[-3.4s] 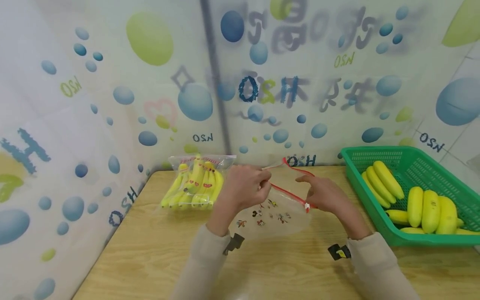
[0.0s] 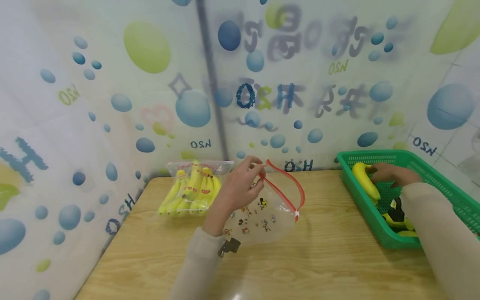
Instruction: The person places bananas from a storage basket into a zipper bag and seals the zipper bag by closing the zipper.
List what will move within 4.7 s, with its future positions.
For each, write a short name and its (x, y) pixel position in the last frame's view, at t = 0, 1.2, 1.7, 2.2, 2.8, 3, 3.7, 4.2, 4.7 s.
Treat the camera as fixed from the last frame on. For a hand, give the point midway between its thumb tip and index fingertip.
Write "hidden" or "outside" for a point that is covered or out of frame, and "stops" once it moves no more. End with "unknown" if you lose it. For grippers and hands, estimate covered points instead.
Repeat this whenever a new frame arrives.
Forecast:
bunch of yellow bananas: hidden hidden hidden hidden (357, 159) (345, 163) (310, 180) (295, 192) (277, 205)

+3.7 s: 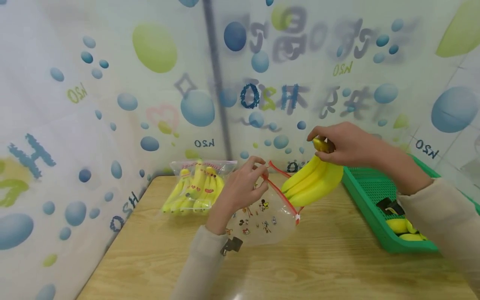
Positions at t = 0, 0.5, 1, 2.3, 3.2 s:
bunch of yellow bananas: (315, 180) (300, 191) (281, 204) (257, 220) (251, 225)
right hand: (309, 149) (293, 165) (287, 179) (268, 199) (264, 206)

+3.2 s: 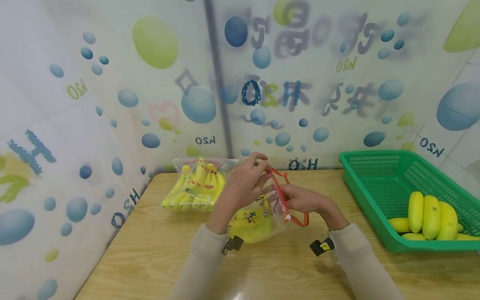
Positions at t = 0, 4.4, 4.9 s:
bunch of yellow bananas: (433, 217) (415, 183) (403, 161)
left hand: (267, 173) (258, 165) (258, 165)
right hand: (265, 204) (401, 154) (398, 135)

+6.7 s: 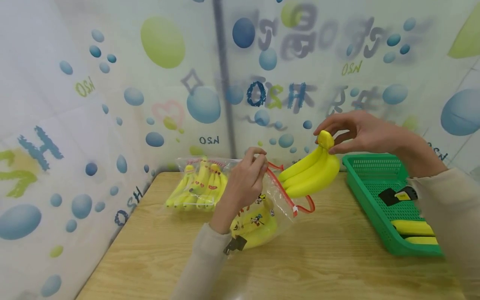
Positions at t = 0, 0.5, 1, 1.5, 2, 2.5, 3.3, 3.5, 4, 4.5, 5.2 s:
bunch of yellow bananas: (311, 172) (298, 175) (288, 183) (285, 185) (278, 190) (270, 195) (264, 200) (263, 201) (261, 204) (259, 207) (256, 212)
left hand: (263, 165) (264, 166) (265, 167) (267, 167) (267, 168) (268, 168) (269, 168) stops
right hand: (318, 145) (306, 153) (297, 162) (294, 167) (287, 174) (279, 180) (270, 186) (269, 187) (269, 189) (267, 190) (265, 193)

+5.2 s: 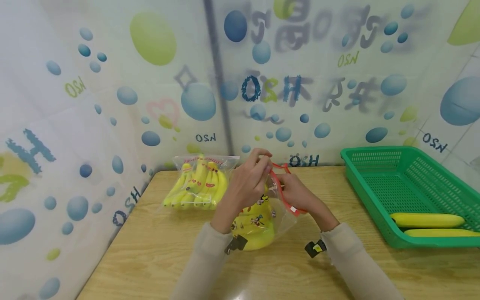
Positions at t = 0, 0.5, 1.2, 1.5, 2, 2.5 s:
right hand: (262, 190) (265, 194) (265, 189) (268, 185) (279, 184) (309, 173)

